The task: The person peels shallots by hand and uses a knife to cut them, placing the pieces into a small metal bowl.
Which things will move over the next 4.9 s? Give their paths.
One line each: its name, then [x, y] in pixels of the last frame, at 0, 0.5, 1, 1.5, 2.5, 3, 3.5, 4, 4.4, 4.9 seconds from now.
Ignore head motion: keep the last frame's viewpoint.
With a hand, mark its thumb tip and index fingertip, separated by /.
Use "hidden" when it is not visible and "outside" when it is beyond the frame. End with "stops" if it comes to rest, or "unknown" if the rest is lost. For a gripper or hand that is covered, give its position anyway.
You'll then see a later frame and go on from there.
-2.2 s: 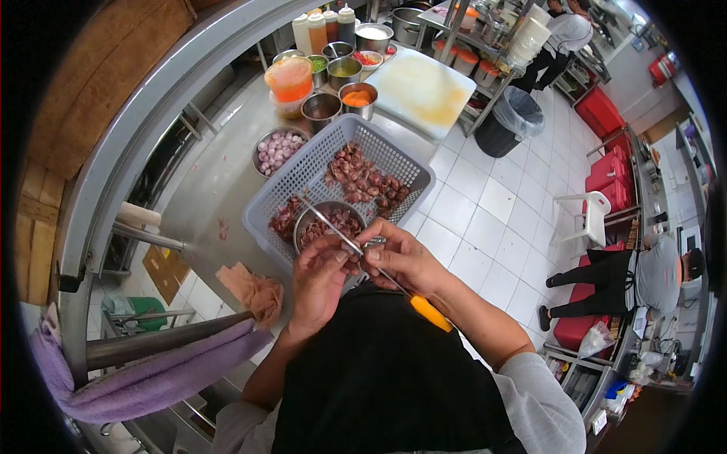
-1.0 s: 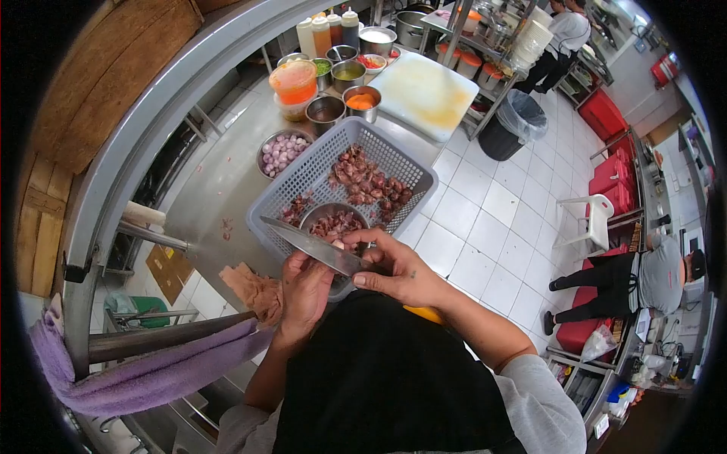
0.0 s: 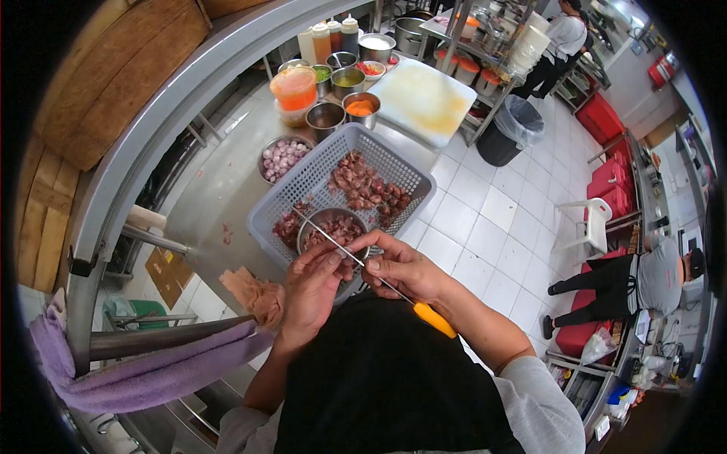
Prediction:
knife with yellow handle: [366, 267] [380, 251] [358, 267] [357, 268] [364, 268] [358, 270] [363, 267] [366, 261] [389, 270] [438, 271]
small shallot: [344, 257] [339, 254] [343, 248] [344, 250] [339, 251] [336, 262] [334, 251] [324, 244] hidden hidden
left hand: [330, 257]/[336, 239] [334, 257]/[335, 242] [334, 256]/[332, 240] [333, 256]/[333, 241] [334, 257]/[333, 241] [332, 256]/[329, 242] [331, 254]/[329, 239] [323, 249]/[318, 239] [266, 178]/[262, 179] [345, 166]/[344, 161]
right hand: [371, 262]/[352, 249] [385, 246]/[365, 236] [365, 275]/[348, 242] [363, 279]/[347, 244] [368, 271]/[351, 243] [363, 279]/[346, 248] [369, 267]/[348, 245] [366, 258]/[353, 235] [379, 257]/[368, 244] [438, 259]/[425, 253]

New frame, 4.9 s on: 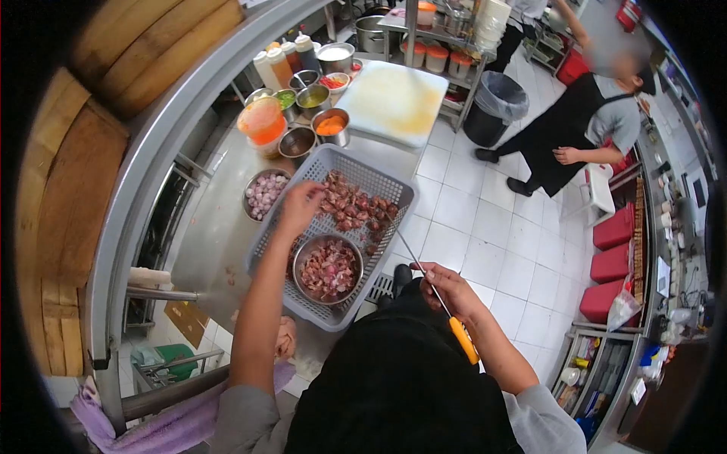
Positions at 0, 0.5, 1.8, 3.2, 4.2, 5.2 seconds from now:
knife with yellow handle: [431, 285] [433, 293] [424, 280] [413, 285] [413, 286] [341, 273]
purple shallot: hidden hidden hidden hidden [315, 204] [328, 250]
left hand: [322, 195]/[320, 189] [340, 208]/[343, 194] [359, 202]/[362, 193] [324, 199]/[331, 198] [321, 208]/[318, 198] [322, 261]/[314, 245]
right hand: [428, 274]/[415, 269] [434, 282]/[419, 276] [425, 274]/[413, 268] [409, 275]/[397, 268] [401, 271]/[388, 260] [342, 281]/[334, 248]

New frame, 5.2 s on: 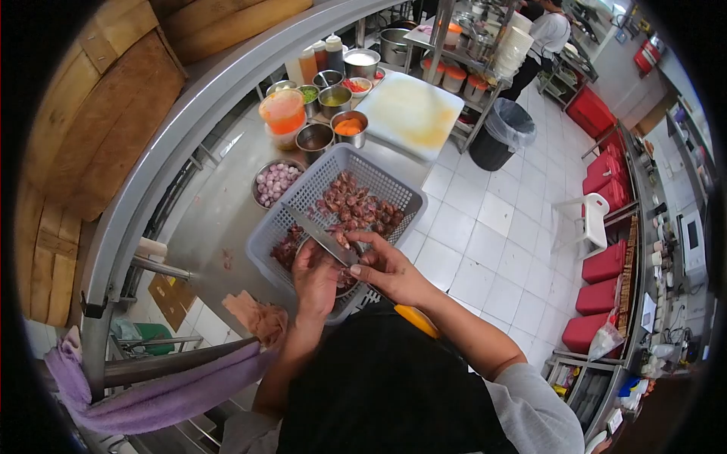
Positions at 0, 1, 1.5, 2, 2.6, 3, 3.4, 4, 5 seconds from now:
knife with yellow handle: [353, 263] [337, 275] [349, 268] [355, 282] [336, 288] [332, 279] [365, 281] [340, 290] [335, 285]
purple shallot: [341, 241] [332, 263] [324, 260] [304, 268] [321, 268] [327, 276] [322, 269] [320, 269] [326, 281]
left hand: [333, 250]/[328, 235] [328, 275]/[321, 257] [321, 266]/[321, 249] [296, 273]/[299, 256] [312, 279]/[308, 263] [328, 291]/[323, 271] [314, 275]/[317, 254] [313, 279]/[307, 261] [323, 289]/[317, 267]
right hand: [354, 271]/[348, 239] [340, 281]/[346, 259] [347, 258]/[345, 260] [342, 270]/[342, 264] [333, 300]/[328, 265] [334, 285]/[339, 272] [349, 260]/[349, 262] [340, 298]/[331, 264] [339, 285]/[338, 271]

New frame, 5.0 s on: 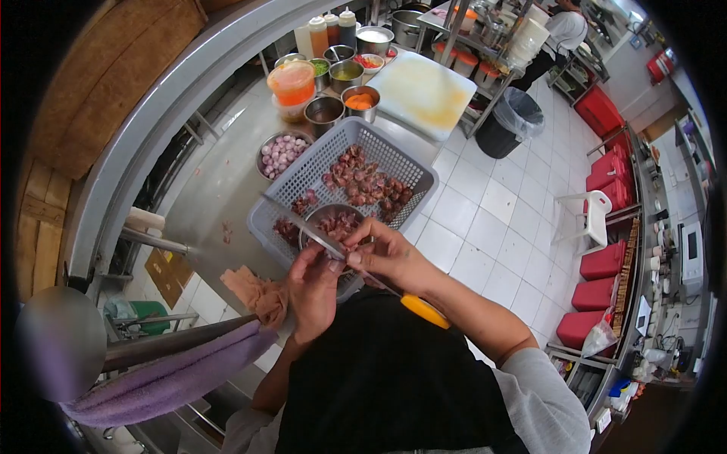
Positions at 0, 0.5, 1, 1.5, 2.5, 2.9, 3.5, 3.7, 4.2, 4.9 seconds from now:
knife with yellow handle: [348, 259] [386, 256] [346, 268] [354, 266] [365, 248] [343, 269] [345, 269] [369, 262] [343, 270] [371, 253]
purple shallot: [336, 255] [332, 247] [333, 247] [330, 252] [321, 242] [323, 243] [325, 253] [325, 252] [325, 249] [319, 245]
left hand: [333, 264]/[327, 240] [331, 256]/[325, 233] [328, 257]/[320, 238] [330, 260]/[326, 240] [315, 250]/[316, 228] [321, 255]/[312, 236] [323, 266]/[317, 247] [321, 260]/[317, 239] [321, 265]/[315, 240] [313, 256]/[310, 237]
right hand: [352, 259]/[351, 244] [371, 231]/[366, 228] [350, 280]/[343, 245] [359, 263]/[345, 247] [367, 257]/[357, 229] [350, 283]/[343, 244] [349, 282]/[341, 251] [362, 253]/[345, 236] [350, 283]/[339, 244] [366, 244]/[351, 226]

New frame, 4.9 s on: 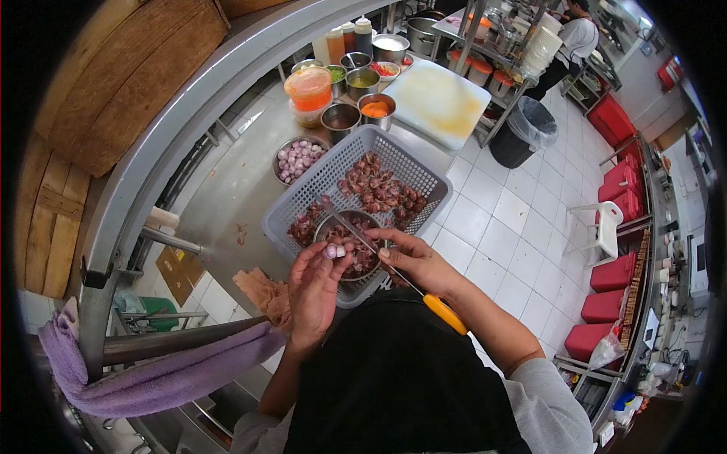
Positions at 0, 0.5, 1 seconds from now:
knife with yellow handle: [384, 260] [361, 273] [368, 270]
right hand: [380, 251]/[366, 233] [368, 285]/[356, 246] [372, 277]/[357, 250]

